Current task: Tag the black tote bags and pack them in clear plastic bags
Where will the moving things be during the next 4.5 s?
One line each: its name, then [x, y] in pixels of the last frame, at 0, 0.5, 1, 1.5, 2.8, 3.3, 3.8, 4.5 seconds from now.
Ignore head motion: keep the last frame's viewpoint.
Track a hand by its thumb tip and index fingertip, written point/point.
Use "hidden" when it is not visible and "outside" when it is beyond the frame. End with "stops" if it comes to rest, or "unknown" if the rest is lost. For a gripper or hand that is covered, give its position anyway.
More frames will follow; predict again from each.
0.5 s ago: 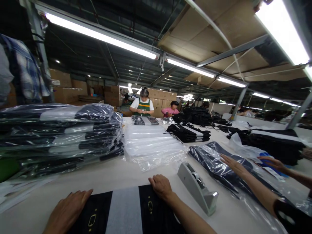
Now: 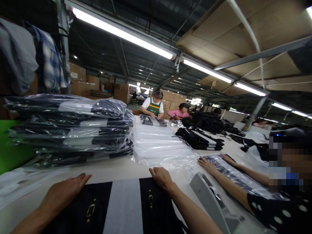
black tote bag with white band: [124, 213] [129, 204] outside outside outside outside outside outside
left hand: [75, 187]/[89, 178] [82, 178]/[84, 175] [83, 173]/[81, 169] outside/[71, 217] outside outside outside [83, 208]/[77, 190]
right hand: [151, 169]/[154, 176] [154, 169]/[155, 163] [152, 168]/[155, 162] [161, 205]/[158, 188] outside outside outside [153, 190]/[156, 177]

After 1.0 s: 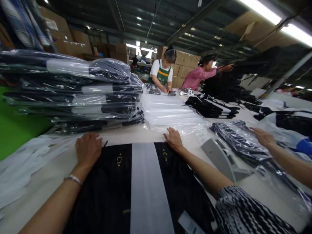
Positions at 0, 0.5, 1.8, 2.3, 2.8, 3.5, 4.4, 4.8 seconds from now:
black tote bag with white band: [148, 195] [141, 195] [149, 201] [148, 204] [149, 201] [145, 186] [148, 187] [149, 186]
left hand: [101, 138]/[98, 135] [107, 187]/[102, 169] [76, 223]/outside [77, 221]/outside outside/[67, 226] [109, 163]/[100, 151] [112, 158]/[101, 147] [113, 158]/[102, 147]
right hand: [165, 133]/[167, 128] [176, 161]/[172, 149] [191, 184]/[192, 181] [191, 183]/[196, 187] [197, 194]/[192, 182] [167, 150]/[169, 141] [193, 185]/[191, 182] [199, 191]/[197, 181]

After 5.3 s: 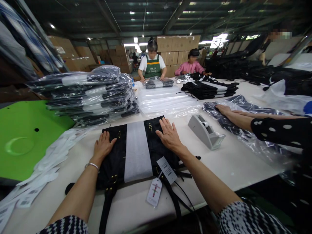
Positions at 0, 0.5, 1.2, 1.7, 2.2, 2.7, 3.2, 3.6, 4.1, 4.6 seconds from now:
white hang tags: [162, 179] [162, 179] [162, 179] [162, 179] [162, 179] [162, 179] [162, 179] [162, 179] [162, 166] [157, 164]
left hand: [115, 138]/[108, 132] [121, 138]/[119, 130] [148, 131]/[140, 124] [120, 137]/[126, 142] [123, 135]/[134, 139] [126, 132]/[136, 138] unknown
right hand: [158, 132]/[161, 122] [160, 136]/[164, 129] [166, 136]/[165, 134] [142, 135]/[146, 142] [145, 132]/[145, 137] [141, 140]/[141, 137] [135, 131]/[136, 132] [163, 157]/[159, 147] [162, 149]/[160, 145] [157, 146]/[154, 139]

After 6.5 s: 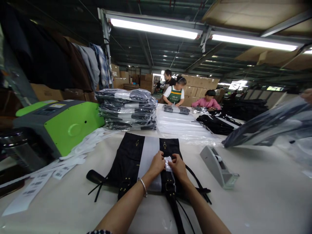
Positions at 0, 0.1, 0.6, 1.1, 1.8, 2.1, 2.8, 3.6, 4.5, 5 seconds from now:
black tote bag with white band: [150, 162] [150, 162] [150, 162] [150, 162] [154, 165] [152, 165] [149, 169] stops
white hang tags: [168, 164] [167, 164] [168, 164] [169, 165] [168, 164] [167, 165] [168, 170] hidden hidden hidden
left hand: [165, 160]/[165, 154] [163, 160]/[165, 153] outside unknown
right hand: [170, 162]/[171, 156] [170, 163]/[171, 157] [169, 163]/[170, 166] [171, 166]/[171, 170] [168, 166]/[170, 170] [169, 168]/[171, 171] [172, 173]/[170, 176] [157, 159]/[159, 151] [168, 133]/[168, 131] [163, 137]/[162, 135]

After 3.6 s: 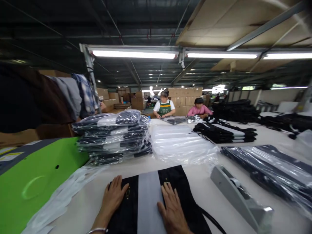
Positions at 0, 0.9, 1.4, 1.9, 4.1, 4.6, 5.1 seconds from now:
clear plastic bag: hidden [182, 144] [183, 148] [183, 145] hidden outside outside
right hand: [160, 205]/[161, 190] [168, 156]/[167, 154] [162, 164]/[161, 161] [163, 148]/[165, 148] unknown

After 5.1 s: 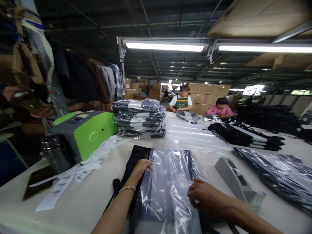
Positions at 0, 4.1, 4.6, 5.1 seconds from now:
black tote bag with white band: [161, 185] [147, 169] [156, 176] [168, 184]
clear plastic bag: [168, 189] hidden hidden [169, 135]
left hand: [154, 159]/[151, 165] [137, 147]/[137, 148] unknown

